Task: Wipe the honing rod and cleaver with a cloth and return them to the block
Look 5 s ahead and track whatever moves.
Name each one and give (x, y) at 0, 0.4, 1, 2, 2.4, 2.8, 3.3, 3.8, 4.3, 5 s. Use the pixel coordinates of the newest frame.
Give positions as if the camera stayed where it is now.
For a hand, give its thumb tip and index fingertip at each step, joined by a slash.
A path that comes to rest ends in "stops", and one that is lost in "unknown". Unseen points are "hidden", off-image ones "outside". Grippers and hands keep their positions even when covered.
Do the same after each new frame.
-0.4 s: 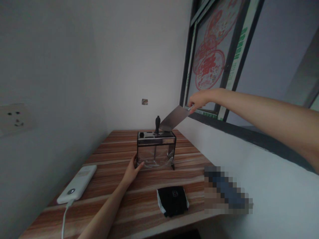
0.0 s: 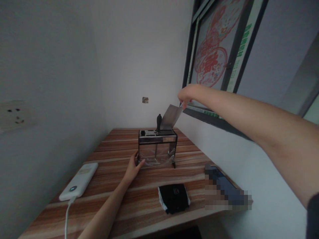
steel cleaver with silver handle: (172, 116) (170, 119) (166, 133) (165, 138) (165, 137) (165, 137) (166, 138) stops
left hand: (143, 159)/(139, 151) (144, 160)/(139, 151) (144, 160)/(139, 151) (144, 160)/(139, 151) (144, 160)/(139, 151) (144, 160)/(139, 152) (142, 158)/(137, 149) (143, 148)/(140, 136) (144, 151)/(145, 141) (144, 150)/(143, 139)
right hand: (175, 105)/(183, 104) (161, 105)/(169, 106) (165, 127)/(168, 124) (161, 127)/(159, 125) (169, 128)/(168, 125) (170, 125)/(167, 121) (177, 123)/(174, 110) (178, 147)/(172, 137) (176, 149)/(168, 139) (175, 149)/(169, 139)

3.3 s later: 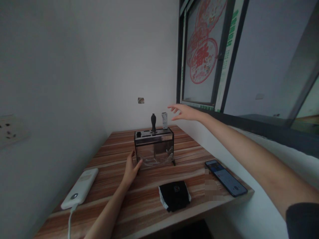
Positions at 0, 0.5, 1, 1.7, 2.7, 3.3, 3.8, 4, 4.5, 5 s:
steel cleaver with silver handle: (162, 136) (162, 136) (163, 138) (164, 137) (185, 133) stops
clear knife block with black frame: (155, 148) (155, 148) (155, 148) (155, 148) (178, 143) stops
left hand: (141, 160)/(135, 150) (139, 150)/(136, 138) (140, 152)/(142, 142) (140, 152)/(140, 141) (164, 145)/(162, 135) (165, 147)/(163, 136) (166, 146)/(163, 136) (164, 148)/(157, 133) (165, 184)/(166, 180) (166, 186)/(165, 185)
right hand: (171, 121)/(167, 109) (174, 145)/(169, 135) (173, 147)/(165, 137) (172, 147)/(166, 137) (194, 141)/(188, 134) (195, 143)/(189, 136) (195, 143)/(189, 136) (196, 144)/(189, 136) (194, 168)/(192, 167) (184, 184)/(186, 183)

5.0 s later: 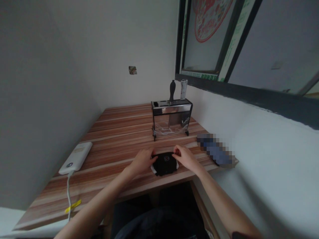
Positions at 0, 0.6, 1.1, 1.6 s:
black and white cloth: (164, 163) (179, 152) stops
left hand: (156, 157)/(155, 156) (170, 147)/(170, 144) (169, 147)/(170, 146) (166, 145)/(168, 144)
right hand: (174, 155)/(175, 155) (187, 144)/(187, 141) (187, 145)/(186, 142) (189, 141)/(188, 141)

